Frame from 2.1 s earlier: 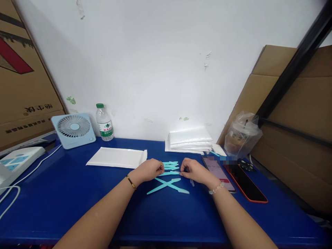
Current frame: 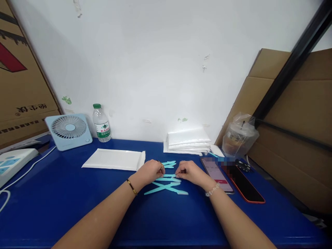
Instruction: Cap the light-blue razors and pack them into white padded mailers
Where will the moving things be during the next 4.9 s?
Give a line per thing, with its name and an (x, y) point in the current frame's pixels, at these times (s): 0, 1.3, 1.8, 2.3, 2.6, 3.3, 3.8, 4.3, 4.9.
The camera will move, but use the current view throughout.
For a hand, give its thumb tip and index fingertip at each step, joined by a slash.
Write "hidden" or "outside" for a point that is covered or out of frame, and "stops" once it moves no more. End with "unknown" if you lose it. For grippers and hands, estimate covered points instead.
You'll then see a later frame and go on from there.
left hand: (162, 174)/(164, 175) (163, 169)/(162, 172) (166, 171)/(164, 173) (173, 181)/(172, 171) (173, 183)/(172, 171) (173, 185)/(172, 176) (173, 183)/(168, 171) (172, 185)/(170, 170) (171, 173)/(165, 160)
right hand: (177, 174)/(177, 175) (184, 172)/(185, 172) (178, 172)/(179, 173) (189, 166)/(188, 168) (186, 168)/(186, 168) (183, 167)/(181, 167) (183, 166)/(183, 167) (180, 166)/(179, 166) (184, 158)/(182, 157)

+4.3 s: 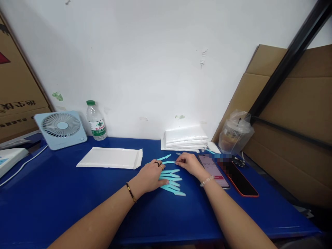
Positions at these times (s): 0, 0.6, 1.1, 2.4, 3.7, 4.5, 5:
white padded mailer: (110, 158) (110, 158) (110, 158) (110, 158) (125, 159) (133, 160) (125, 155)
bunch of light-blue razors: (171, 179) (171, 179) (171, 179) (159, 172) (167, 164) (162, 158) hidden
left hand: (170, 182)/(167, 168) (168, 171)/(163, 158) (169, 174)/(165, 161) (148, 178)/(154, 149) (138, 165)/(145, 156) (149, 166)/(156, 155) (141, 158)/(147, 140)
right hand: (177, 163)/(176, 164) (181, 156)/(180, 155) (178, 158)/(175, 159) (173, 177)/(168, 169) (178, 171)/(173, 167) (169, 161)/(162, 155) (151, 150)/(149, 143)

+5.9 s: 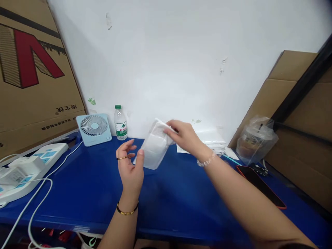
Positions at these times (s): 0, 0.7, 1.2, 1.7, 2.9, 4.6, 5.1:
white padded mailer: (207, 136) (207, 136) (197, 140) (170, 162) (170, 151) (136, 158) (136, 158)
left hand: (144, 151)/(135, 141) (145, 154)/(140, 144) (155, 155)/(150, 147) (162, 149)/(155, 149) (164, 137)/(158, 134) (118, 151)/(84, 152) (180, 179)/(180, 164)
right hand: (166, 132)/(167, 134) (174, 139)/(174, 135) (205, 134)/(202, 132) (180, 158)/(173, 157) (178, 175)/(177, 157) (192, 162)/(187, 160) (196, 174)/(196, 172)

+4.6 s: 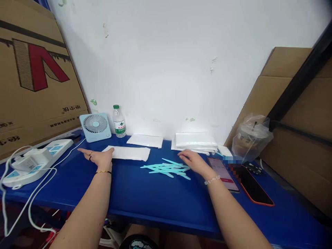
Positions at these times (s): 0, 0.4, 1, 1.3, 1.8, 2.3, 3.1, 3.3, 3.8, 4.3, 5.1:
light-blue razor: hidden hidden hidden (173, 171) (173, 169) (172, 164) hidden hidden hidden hidden hidden
light-blue razor: hidden hidden hidden hidden hidden (168, 173) (171, 168) (171, 163) hidden hidden hidden
light-blue razor: hidden hidden hidden hidden hidden hidden hidden hidden (173, 173) (170, 162) hidden
left hand: (114, 147)/(84, 147) (167, 173)/(170, 160) (171, 164)/(173, 156) (170, 157)/(172, 158) (171, 164)/(171, 164) (166, 162)/(168, 158) (169, 170)/(166, 170) (167, 164)/(165, 165) (172, 170)/(170, 169) (167, 163)/(168, 159) (169, 164)/(168, 161)
right hand: (180, 158)/(176, 157) (186, 170)/(186, 168) (182, 165)/(181, 163) (184, 162)/(183, 161) (183, 172)/(184, 170) (188, 168)/(186, 163) (175, 169)/(177, 170) (184, 164)/(185, 165) (180, 175)/(182, 174) (183, 170)/(184, 169) (190, 168)/(189, 167)

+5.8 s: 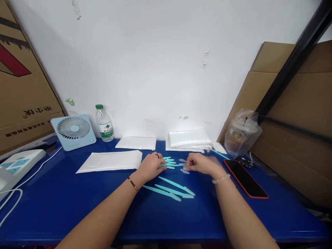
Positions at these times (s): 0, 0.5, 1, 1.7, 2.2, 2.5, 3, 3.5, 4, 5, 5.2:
light-blue razor: (176, 185) (170, 184) (169, 165) hidden hidden hidden hidden hidden hidden hidden hidden
light-blue razor: (174, 192) (174, 192) (174, 192) (174, 177) (166, 164) hidden hidden hidden hidden hidden hidden
light-blue razor: (162, 192) (162, 192) (162, 192) (162, 192) (162, 192) (157, 192) (164, 156) (165, 158) (172, 168) (167, 183) (167, 183)
clear plastic razor cap: hidden hidden hidden hidden hidden hidden (182, 151) (178, 156) (178, 164) (180, 182) (180, 182)
left hand: (168, 169)/(166, 166) (167, 169)/(168, 160) (164, 169)/(165, 168) (170, 172)/(170, 171) (163, 168)/(167, 161) (166, 165)/(168, 162) (162, 156)/(163, 162) (162, 159)/(163, 160) (170, 173)/(170, 174) (166, 165)/(165, 166) (168, 166)/(166, 166)
right hand: (188, 170)/(188, 169) (188, 188)/(186, 186) (185, 168)/(185, 169) (182, 181)/(181, 180) (178, 187)/(178, 181) (173, 189)/(173, 187) (184, 153)/(182, 151) (180, 150)/(182, 155) (178, 158)/(179, 163) (184, 157)/(183, 158) (181, 159)/(181, 160)

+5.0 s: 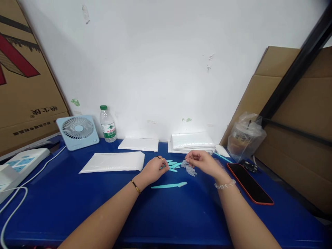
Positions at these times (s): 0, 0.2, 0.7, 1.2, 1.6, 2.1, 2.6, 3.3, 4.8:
light-blue razor: (174, 165) (175, 165) (168, 181) stops
light-blue razor: hidden hidden hidden (169, 162) (171, 161) (172, 162) (172, 173) (166, 179) (166, 179)
light-blue razor: hidden hidden hidden hidden hidden hidden hidden (171, 166) (169, 176)
clear plastic razor cap: (185, 161) (182, 162) (181, 179) (181, 179) (181, 179) (181, 179) (181, 179) hidden hidden
clear plastic razor cap: hidden hidden (191, 171) (185, 158) (179, 160) (180, 161) hidden hidden hidden
left hand: (169, 167)/(168, 168) (170, 168)/(169, 168) (167, 172)/(166, 168) (163, 165)/(163, 166) (166, 164)/(164, 165) (166, 165)/(164, 165) (168, 174)/(166, 175) (165, 164)/(163, 166) (164, 168)/(166, 166)
right hand: (187, 159)/(186, 160) (185, 161)/(184, 162) (196, 173)/(193, 172) (187, 158)/(186, 158) (181, 158)/(182, 161) (182, 157)/(183, 161) (184, 168)/(184, 169) (185, 165)/(185, 165) (193, 170)/(191, 170)

